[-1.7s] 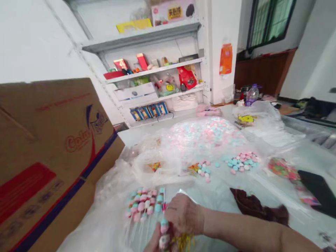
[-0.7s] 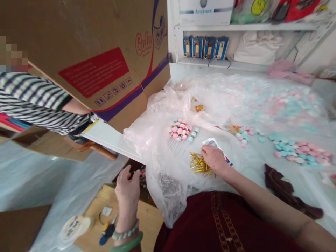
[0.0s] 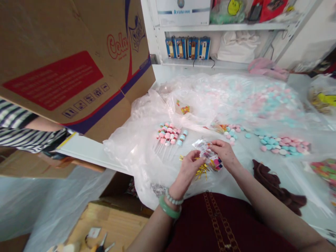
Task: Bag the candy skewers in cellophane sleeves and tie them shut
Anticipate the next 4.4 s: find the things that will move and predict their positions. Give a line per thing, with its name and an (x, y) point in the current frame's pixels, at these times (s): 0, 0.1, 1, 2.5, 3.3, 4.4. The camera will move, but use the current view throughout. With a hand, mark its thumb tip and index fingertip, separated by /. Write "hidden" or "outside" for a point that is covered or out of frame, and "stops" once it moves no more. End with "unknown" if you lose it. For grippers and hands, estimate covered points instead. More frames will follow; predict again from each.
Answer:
blue candy skewer: (182, 138) (182, 138) (195, 142) (190, 151) (189, 153) (187, 157)
printed cellophane sleeve: (206, 150) (201, 154) (171, 156) (169, 143) (168, 146) (174, 150)
left hand: (206, 158)/(205, 155) (205, 155)/(203, 154) (175, 150)/(174, 155) (166, 146)/(168, 146) (167, 145)/(168, 146) (175, 149)/(175, 151)
right hand: (208, 147)/(208, 147) (200, 149)/(201, 149) (200, 150)/(202, 152) (209, 164)/(208, 167) (210, 164)/(207, 164) (203, 170)/(205, 172)

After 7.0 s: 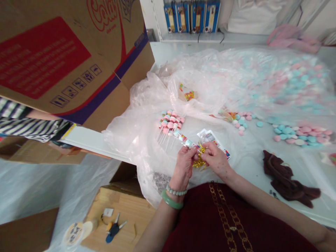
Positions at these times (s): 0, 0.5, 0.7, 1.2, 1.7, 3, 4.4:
blue candy skewer: (184, 139) (180, 141) (177, 142) (184, 139) (189, 131) (188, 136) (192, 135)
printed cellophane sleeve: (184, 139) (180, 141) (177, 142) (184, 139) (189, 131) (188, 136) (192, 135)
left hand: (198, 147)/(195, 149) (192, 144)/(195, 149) (190, 142)/(194, 146) (196, 147)/(197, 143) (183, 144)/(185, 149) (188, 148)/(187, 151) (192, 146)/(190, 155)
right hand: (203, 155)/(200, 149) (200, 156)/(194, 156) (195, 157)/(191, 150) (194, 144)/(196, 151) (190, 136)/(189, 135) (194, 147)/(190, 148) (192, 149)/(193, 150)

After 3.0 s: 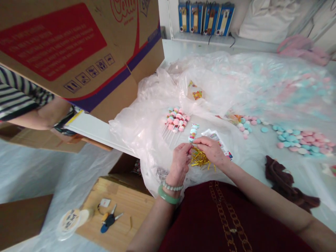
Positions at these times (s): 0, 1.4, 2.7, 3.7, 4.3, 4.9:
blue candy skewer: (193, 133) (197, 132) (187, 158) hidden hidden hidden
printed cellophane sleeve: (193, 133) (197, 132) (187, 158) hidden hidden hidden
printed cellophane sleeve: hidden (215, 143) hidden (216, 144) (195, 151) (159, 152)
left hand: (193, 145)/(191, 149) (196, 144)/(194, 152) (187, 144)/(198, 151) (124, 159)/(122, 157) (201, 149)/(202, 152) (161, 147)/(163, 152)
right hand: (198, 145)/(194, 146) (196, 147)/(197, 147) (195, 143)/(199, 147) (223, 142)/(222, 143) (196, 143)/(198, 149) (178, 132)/(181, 134)

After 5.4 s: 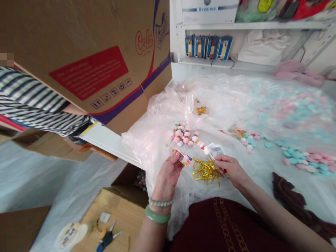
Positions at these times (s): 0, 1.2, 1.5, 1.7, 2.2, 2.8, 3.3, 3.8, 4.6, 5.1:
pink and white candy skewer: (201, 145) (191, 157) (201, 155) (197, 160) (199, 158) (198, 161) (198, 160) (197, 159) (196, 160) (193, 160)
printed cellophane sleeve: (181, 155) (175, 151) (173, 152) (176, 150) (176, 150) (180, 149) (187, 151) (187, 151) (184, 150) (181, 149)
left hand: (179, 153)/(179, 153) (175, 149)/(175, 147) (172, 148)/(172, 151) (174, 147)/(175, 149) (176, 148)/(175, 149) (178, 146)/(179, 144) (189, 149)/(189, 148) (128, 209)/(140, 189) (189, 153)/(188, 151) (185, 151)/(186, 152)
right hand: (213, 161)/(214, 165) (206, 170)/(208, 175) (217, 173)/(217, 176) (215, 176)/(216, 180) (217, 175)/(216, 179) (219, 175)/(215, 177) (215, 174)/(216, 178) (213, 175)/(214, 176) (214, 174)/(212, 178) (209, 177)/(210, 181)

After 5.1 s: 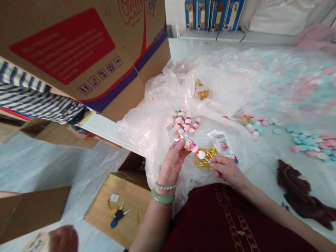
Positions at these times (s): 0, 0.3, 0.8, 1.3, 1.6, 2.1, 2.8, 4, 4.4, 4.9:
pink and white candy skewer: (194, 148) (193, 148) (193, 146) (191, 143) (189, 142) (188, 144) (195, 143) (188, 142) (202, 133) (185, 129)
printed cellophane sleeve: (180, 137) (180, 136) (183, 137) (183, 137) (184, 137) (185, 142) (195, 143) (188, 142) (202, 133) (185, 129)
left hand: (184, 139)/(186, 140) (185, 138)/(186, 137) (188, 140)/(188, 138) (193, 142)/(192, 141) (185, 139)/(188, 136) (185, 136)/(188, 137) (206, 148)/(202, 143) (208, 149)/(212, 147) (210, 148)/(213, 160) (184, 142)/(184, 146)
right hand: (210, 164)/(211, 169) (211, 168)/(212, 167) (208, 164)/(209, 166) (206, 162)/(206, 166) (204, 159)/(205, 164) (201, 163)/(203, 166) (209, 157)/(206, 144) (201, 149)/(204, 158) (204, 143)/(203, 136) (210, 145)/(208, 147)

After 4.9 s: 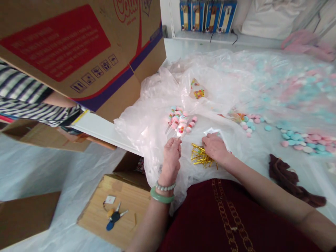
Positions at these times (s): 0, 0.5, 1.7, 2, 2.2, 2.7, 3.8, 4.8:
pink and white candy skewer: (181, 127) (194, 129) (198, 131) (198, 132) (203, 133) (209, 135) (186, 151) hidden
printed cellophane sleeve: (181, 127) (194, 129) (198, 131) (198, 132) (203, 133) (209, 135) (186, 151) hidden
gold twist tie: hidden (205, 146) (200, 147) (198, 148) (201, 145) (203, 147) (193, 136) hidden
left hand: (180, 140)/(181, 144) (194, 142)/(192, 147) (197, 143)/(195, 150) (197, 143)/(195, 151) (201, 145)/(200, 150) (203, 144)/(201, 153) (193, 140)/(197, 142) (129, 154)/(126, 152)
right hand: (206, 143)/(204, 145) (206, 141)/(205, 144) (201, 147)/(202, 150) (200, 149)/(200, 151) (202, 148)/(202, 151) (203, 150)/(201, 145) (195, 138)/(200, 141) (229, 143)/(226, 145)

